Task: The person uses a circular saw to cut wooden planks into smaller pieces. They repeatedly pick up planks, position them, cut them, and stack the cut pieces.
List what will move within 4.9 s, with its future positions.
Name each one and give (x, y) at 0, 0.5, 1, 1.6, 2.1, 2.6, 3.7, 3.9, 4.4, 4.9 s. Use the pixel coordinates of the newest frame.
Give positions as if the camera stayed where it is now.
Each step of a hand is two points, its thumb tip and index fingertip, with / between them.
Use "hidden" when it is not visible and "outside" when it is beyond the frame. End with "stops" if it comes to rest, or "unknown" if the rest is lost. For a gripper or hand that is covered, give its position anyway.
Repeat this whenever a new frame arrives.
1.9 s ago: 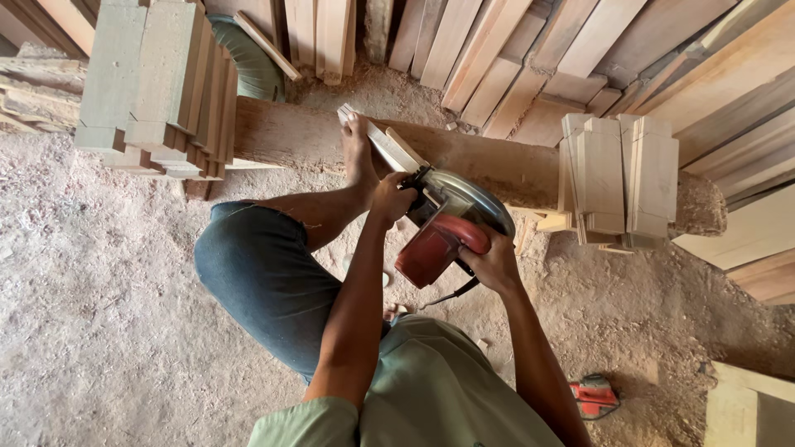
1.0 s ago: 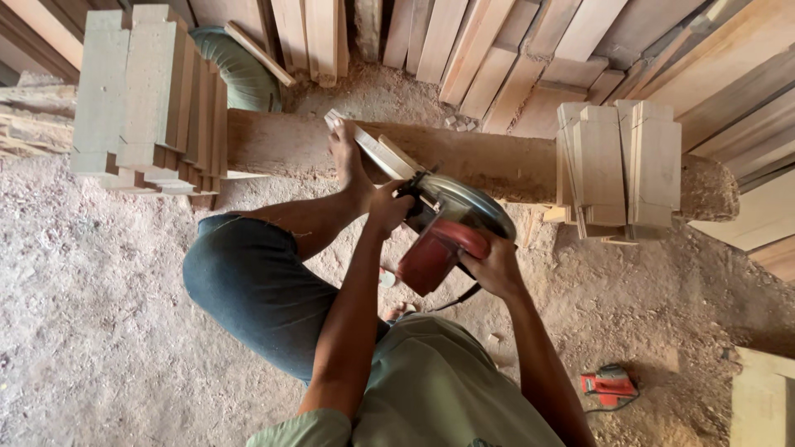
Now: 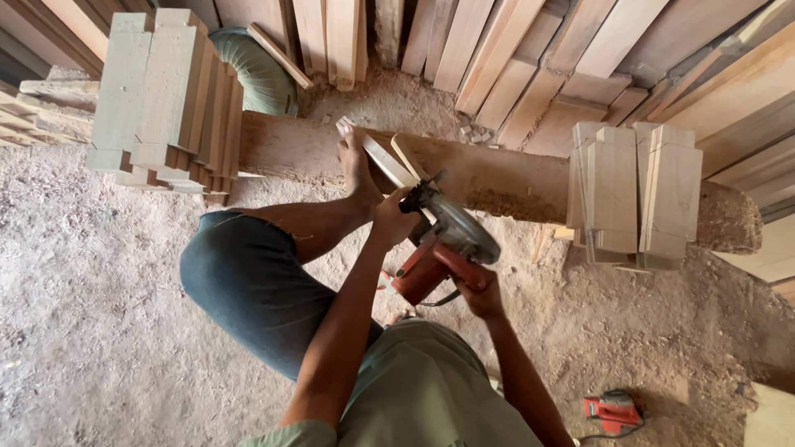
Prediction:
red and silver circular saw: (445, 245) (438, 246) (467, 269) (540, 332) (528, 365) (518, 410) (509, 419) (508, 418) (513, 433) (501, 443)
short notched wooden plank: (380, 156) (380, 156) (391, 169) (413, 168) (449, 174) (522, 203) (592, 249) (618, 316) (570, 282) (541, 252)
left hand: (414, 214)/(412, 191) (417, 220)/(413, 193) (423, 219)/(405, 193) (432, 166)/(434, 177) (432, 155)/(456, 157) (500, 176)/(534, 195) (554, 201)/(552, 211) (551, 276)/(562, 254) (543, 227)/(523, 245) (527, 198)/(514, 203)
right hand: (454, 277)/(453, 263) (448, 280)/(448, 269) (472, 300)/(477, 278) (513, 351)/(513, 332) (492, 385)/(500, 343) (480, 415)/(497, 378) (470, 416)/(492, 384) (469, 414)/(492, 379) (477, 418)/(499, 395) (464, 428)/(491, 409)

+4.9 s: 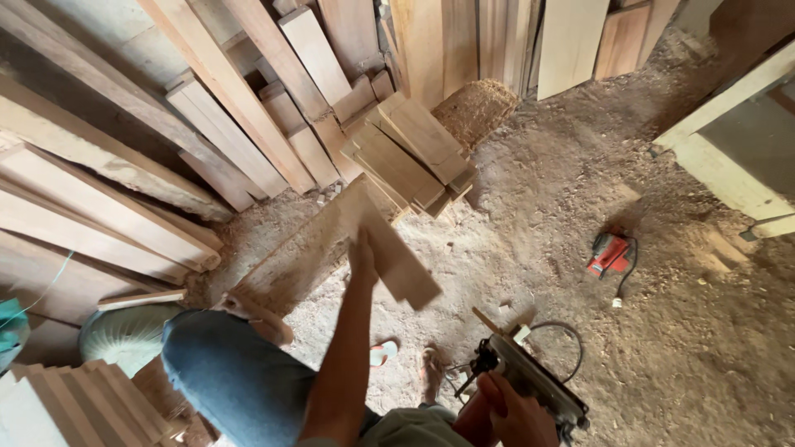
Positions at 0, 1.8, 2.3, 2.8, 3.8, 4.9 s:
red and silver circular saw: (522, 385) hidden (484, 334) (486, 328) (362, 325) (350, 328)
short notched wooden plank: (388, 248) (387, 180) stops
short notched wooden plank: (31, 416) outside (45, 424) (242, 343) (261, 327) (261, 327)
left hand: (359, 223)/(365, 230) outside (138, 355)/(166, 353) (299, 313)/(315, 309) (325, 330)/(311, 316) (310, 329)/(302, 314)

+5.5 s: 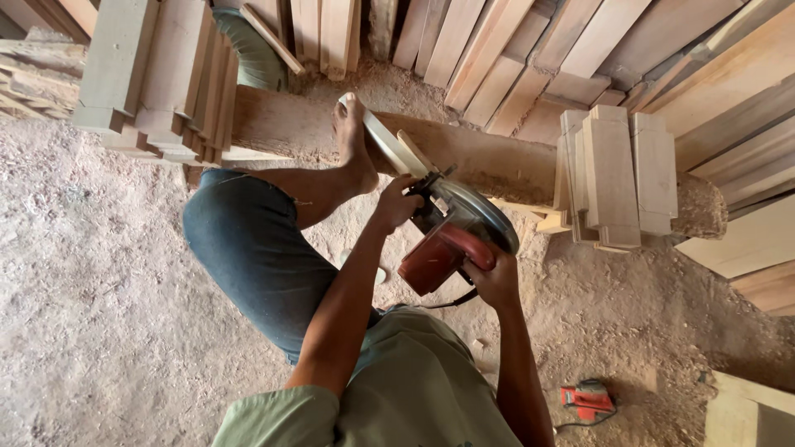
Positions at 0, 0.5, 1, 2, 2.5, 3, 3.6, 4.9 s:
red and silver circular saw: (455, 240) (439, 223) (431, 222) (431, 223) (502, 265) (532, 290) (504, 276) (445, 217)
left hand: (419, 201)/(417, 180) (402, 189)/(405, 173) (402, 193)/(404, 172) (411, 198)/(402, 165) (420, 170)/(403, 164) (403, 180)/(411, 179) (405, 187)/(405, 183) (410, 182)/(413, 171)
right hand: (464, 260)/(469, 246) (445, 250)/(452, 234) (444, 257)/(449, 246) (436, 259)/(439, 247) (489, 290)/(498, 271) (509, 312)/(515, 293) (500, 306)/(514, 284) (451, 240)/(452, 223)

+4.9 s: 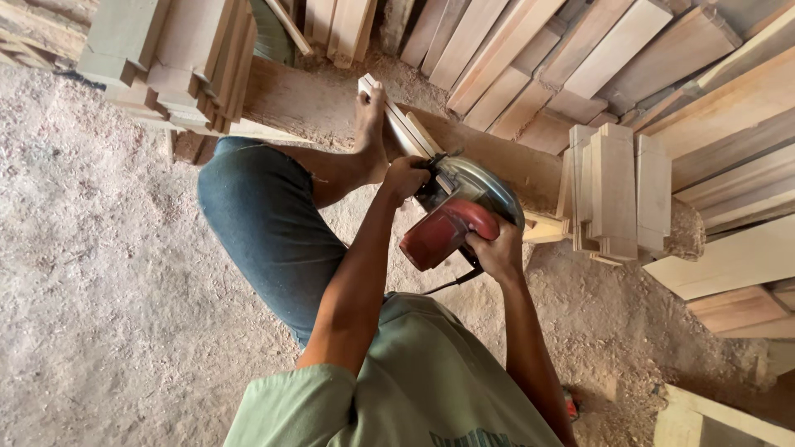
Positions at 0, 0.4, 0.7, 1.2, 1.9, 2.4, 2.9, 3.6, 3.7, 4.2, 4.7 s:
red and silver circular saw: (461, 212) (460, 208) (460, 213) (466, 232) (454, 217) (454, 221) (456, 222) (530, 284) (527, 287) (516, 315) (509, 337)
short notched wooden plank: (399, 124) (399, 124) (399, 124) (399, 124) (399, 124) (399, 124) (399, 124) (430, 128) (457, 126) (504, 109) (565, 115)
left hand: (427, 175)/(429, 165) (427, 169)/(430, 159) (429, 172)/(432, 161) (427, 190)/(431, 178) (418, 175)/(424, 160) (424, 181)/(425, 161) (427, 186)/(421, 161) (434, 124)/(445, 139) (446, 123)/(468, 129) (467, 116)/(492, 115) (510, 128)/(528, 133)
right hand: (469, 235)/(471, 218) (467, 230)/(472, 221) (469, 236)/(475, 219) (470, 250)/(477, 232) (457, 240)/(464, 226) (459, 249)/(465, 235) (461, 257)/(465, 243) (504, 306)/(507, 284) (503, 308)/(505, 287) (486, 331)/(494, 309) (476, 347)/(492, 325)

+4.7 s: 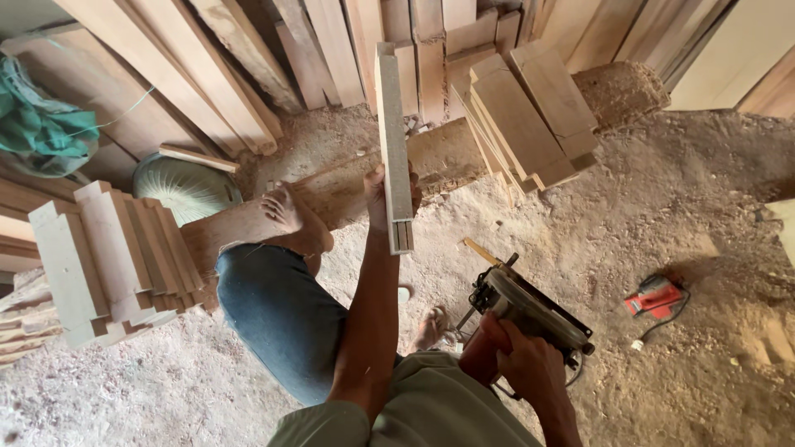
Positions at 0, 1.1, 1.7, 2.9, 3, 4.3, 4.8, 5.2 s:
red and silver circular saw: (522, 323) (508, 295) (421, 262) (407, 253) (407, 254) (520, 319) (514, 309) (505, 292)
short notched wooden plank: (394, 149) (327, 214) (307, 216) (307, 216) (307, 216) (363, 140) (356, 156) (344, 201)
left hand: (379, 170)/(399, 160) (348, 204)/(324, 219) (381, 250)/(371, 231) (372, 245)/(361, 224) (373, 246)/(362, 224) (351, 152)/(390, 162) (347, 148)/(346, 134) (381, 209)/(384, 203)
right hand: (498, 352)/(501, 321) (501, 327)/(497, 313) (428, 287)/(422, 265) (433, 277)/(428, 268) (432, 279)/(427, 269) (502, 351)/(498, 324) (498, 345)/(493, 317) (499, 330)/(491, 309)

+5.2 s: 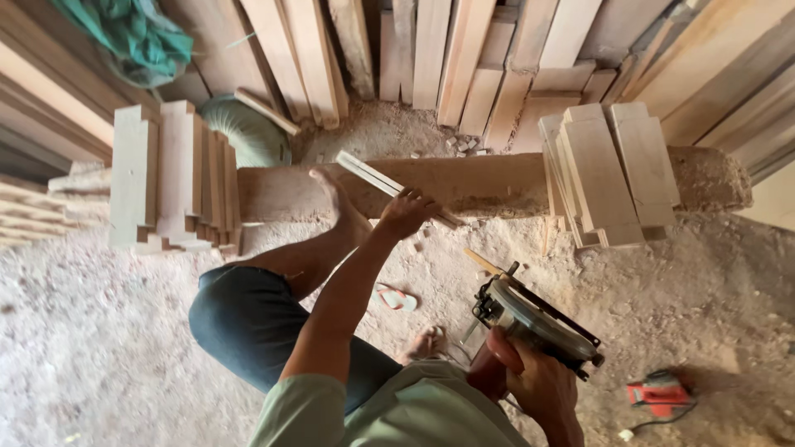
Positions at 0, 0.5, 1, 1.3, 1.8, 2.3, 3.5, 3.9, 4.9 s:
red and silver circular saw: (529, 328) (509, 300) (470, 269) (465, 263) (463, 256) (454, 249) (454, 262) (456, 260) (510, 280)
short notched wooden plank: (397, 190) (380, 191) (375, 194) (375, 194) (375, 194) (375, 194) (375, 194) (375, 194) (381, 193)
left hand: (428, 209)/(433, 205) (401, 210)/(405, 193) (427, 244)/(418, 224) (424, 238)/(420, 221) (425, 228)/(426, 218) (418, 220)/(421, 211) (410, 232)/(411, 216) (415, 232)/(413, 214) (415, 201)/(403, 212)
right hand: (511, 363)/(509, 340) (514, 330)/(521, 310) (477, 297)/(477, 276) (475, 290)/(472, 269) (471, 279)/(471, 261) (463, 272)/(462, 258) (463, 287)/(462, 271) (471, 287)/(468, 270) (504, 314)/(504, 297)

